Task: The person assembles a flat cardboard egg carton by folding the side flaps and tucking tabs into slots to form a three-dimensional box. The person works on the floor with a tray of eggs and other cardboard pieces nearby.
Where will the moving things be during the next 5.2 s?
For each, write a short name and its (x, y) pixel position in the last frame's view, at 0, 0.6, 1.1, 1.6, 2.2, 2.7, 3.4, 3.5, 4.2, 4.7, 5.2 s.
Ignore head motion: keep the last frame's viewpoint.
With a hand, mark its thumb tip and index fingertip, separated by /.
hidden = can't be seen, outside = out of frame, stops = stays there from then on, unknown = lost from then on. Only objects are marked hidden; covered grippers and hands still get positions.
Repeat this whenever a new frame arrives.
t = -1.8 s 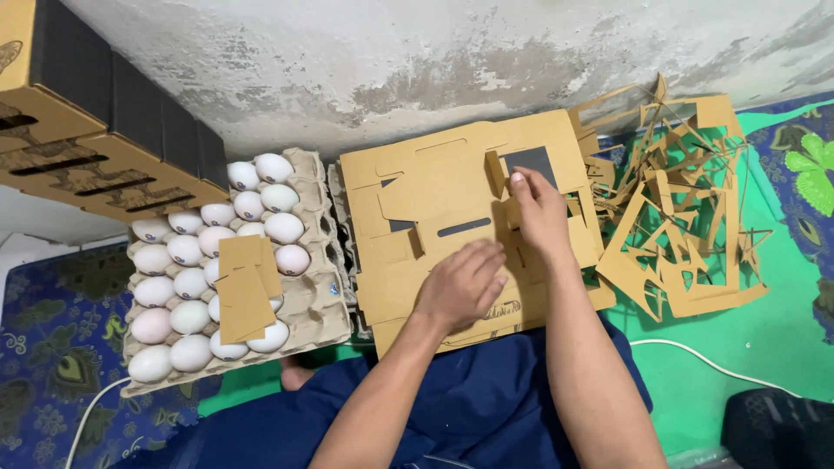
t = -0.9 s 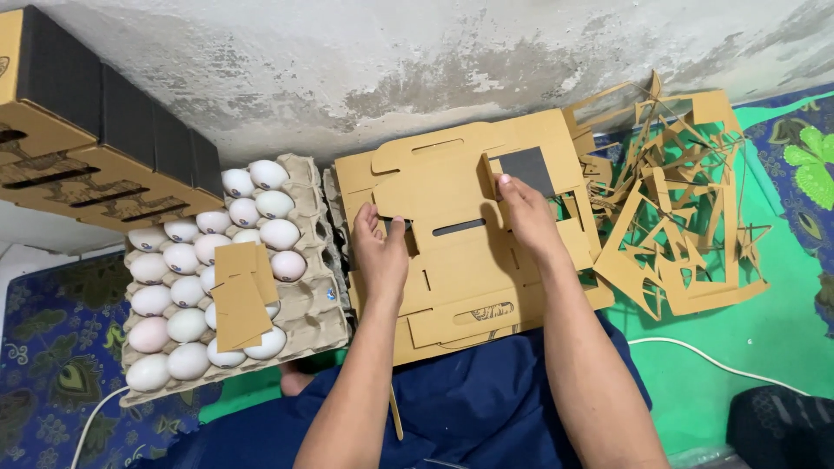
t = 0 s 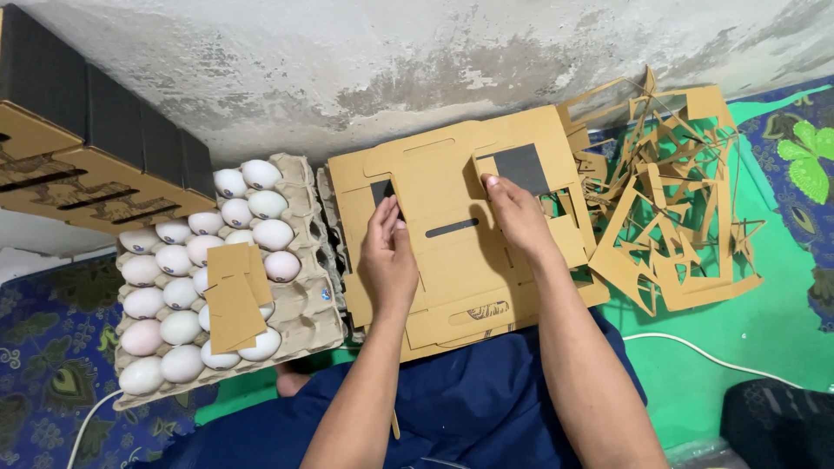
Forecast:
left hand: (400, 226)/(385, 198) (422, 218)/(413, 189) (433, 213)/(419, 194) (389, 193)/(396, 183) (366, 176)/(355, 164) (351, 176)/(352, 164) (353, 179)/(361, 168) (352, 179)/(360, 169) (365, 178)/(371, 160) (380, 182)/(384, 161) (382, 179)/(393, 164)
right hand: (493, 183)/(479, 180) (488, 188)/(475, 178) (486, 187)/(473, 179) (500, 179)/(485, 177) (511, 145)/(502, 137) (515, 135)/(499, 132) (511, 134)/(491, 139) (506, 137)/(488, 143) (497, 137)/(485, 141) stops

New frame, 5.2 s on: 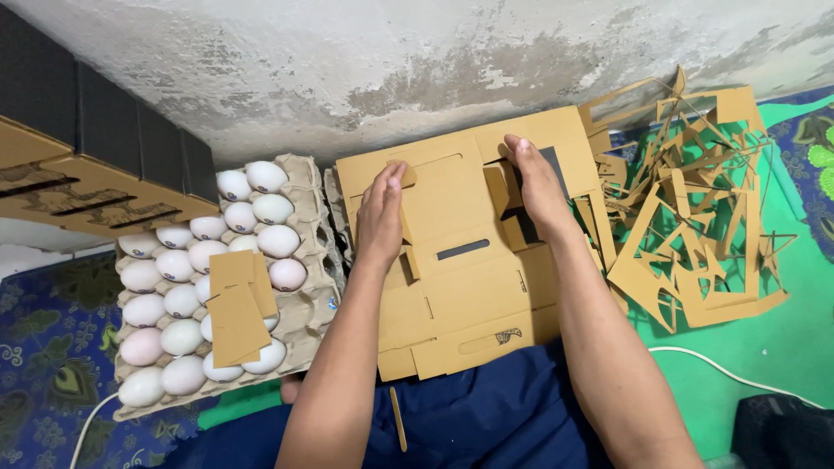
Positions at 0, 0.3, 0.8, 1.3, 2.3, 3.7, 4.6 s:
left hand: (394, 182)/(404, 164) (385, 180)/(404, 162) (388, 181)/(406, 162) (390, 182)/(406, 163) (396, 184)/(407, 164) (457, 306)/(429, 276) (455, 310)/(437, 273)
right hand: (524, 141)/(507, 136) (537, 136)/(509, 133) (520, 141)/(480, 139) (497, 148)/(471, 145) (498, 153)/(473, 144) (503, 243)/(514, 219) (501, 245)/(510, 211)

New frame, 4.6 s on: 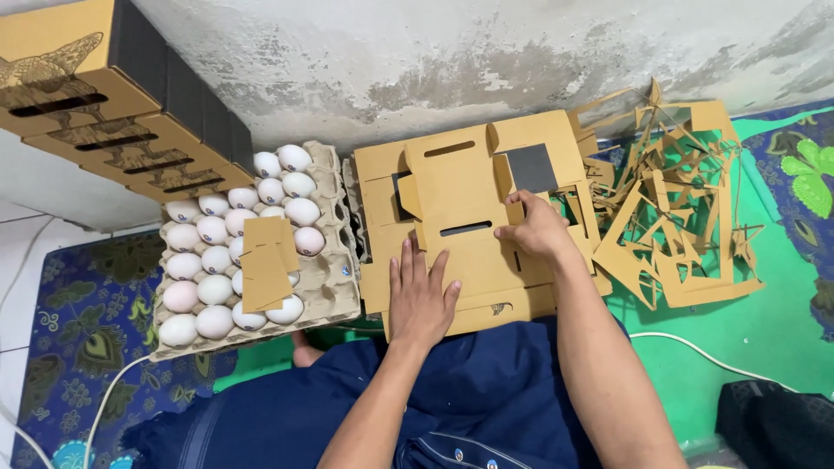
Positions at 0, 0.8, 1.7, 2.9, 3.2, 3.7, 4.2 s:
brown die-cut cardboard egg carton: (468, 236) (465, 228) (468, 220) (472, 218) (471, 219) (476, 214) (474, 212)
left hand: (458, 281)/(443, 253) (458, 272)/(443, 242) (434, 258)/(412, 240) (454, 268)/(436, 233) (452, 270)/(425, 254) (437, 228)/(431, 214) (438, 209)/(426, 195)
right hand: (499, 234)/(508, 206) (495, 225)/(501, 203) (496, 208)/(507, 185) (513, 215)/(515, 202) (515, 217)/(517, 203) (513, 210)/(514, 199) (510, 203)/(521, 196)

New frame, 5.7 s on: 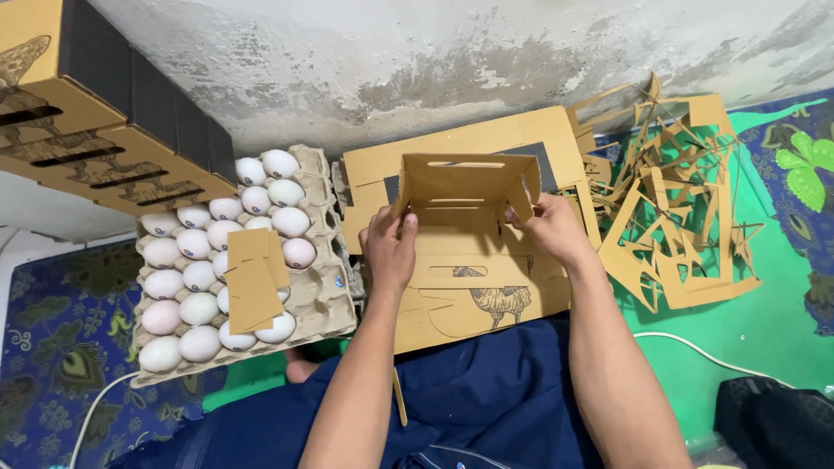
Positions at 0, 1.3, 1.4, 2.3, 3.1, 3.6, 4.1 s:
brown die-cut cardboard egg carton: (459, 219) (459, 215) (460, 216) (447, 241) (447, 245) (454, 244) (443, 239)
left hand: (414, 215)/(411, 216) (422, 230)/(408, 203) (426, 230)/(410, 204) (435, 277)/(415, 252) (428, 269)/(425, 264) (435, 270)/(426, 269) (437, 256)/(420, 248)
right hand: (507, 219)/(510, 221) (504, 202)/(504, 207) (507, 199)/(507, 201) (451, 215)/(447, 192) (473, 211)/(476, 189) (496, 253)/(521, 238) (491, 234)/(506, 219)

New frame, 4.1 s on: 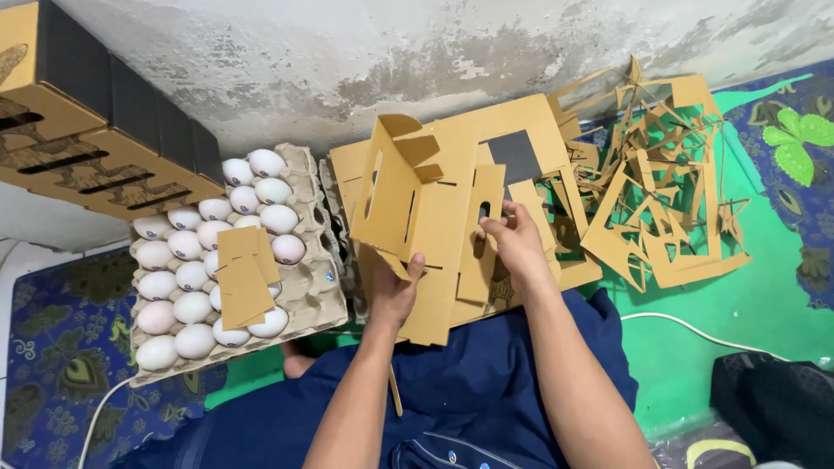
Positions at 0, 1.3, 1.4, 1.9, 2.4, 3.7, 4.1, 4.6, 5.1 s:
left hand: (429, 243)/(414, 238) (435, 267)/(413, 239) (435, 268)/(415, 239) (431, 263)/(409, 245) (437, 266)/(415, 239) (442, 267)/(412, 219) (440, 267)/(404, 214) stops
right hand: (483, 221)/(498, 207) (473, 226)/(488, 192) (472, 225)/(487, 190) (472, 222)/(484, 187) (469, 226)/(478, 187) (453, 238)/(461, 199) (455, 254)/(455, 206) (486, 287)/(463, 207) (477, 298)/(457, 211)

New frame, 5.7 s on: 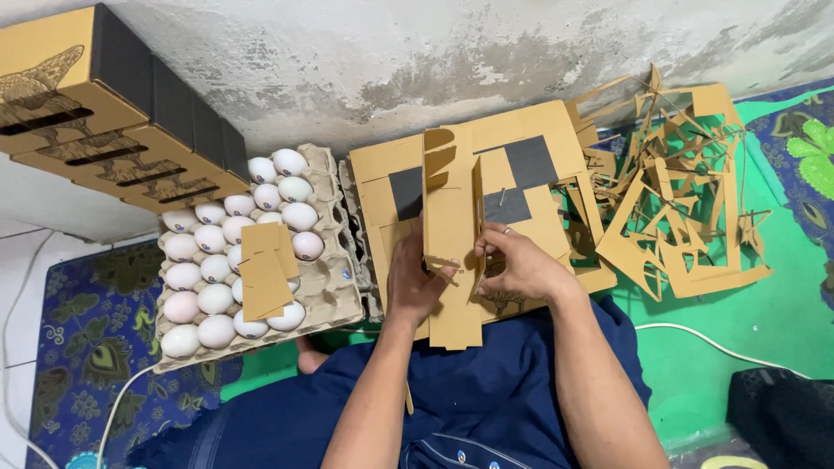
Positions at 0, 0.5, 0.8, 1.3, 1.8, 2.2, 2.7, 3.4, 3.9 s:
left hand: (459, 268)/(425, 214) (472, 276)/(437, 233) (470, 280)/(433, 234) (473, 274)/(429, 221) (467, 267)/(431, 225) (467, 264)/(428, 224) stops
right hand: (482, 296)/(481, 259) (469, 279)/(475, 201) (470, 280)/(475, 202) (469, 279)/(468, 207) (485, 286)/(491, 222) (477, 356)/(466, 305) (474, 350)/(460, 304) (473, 334)/(468, 310) (485, 336)/(465, 304)

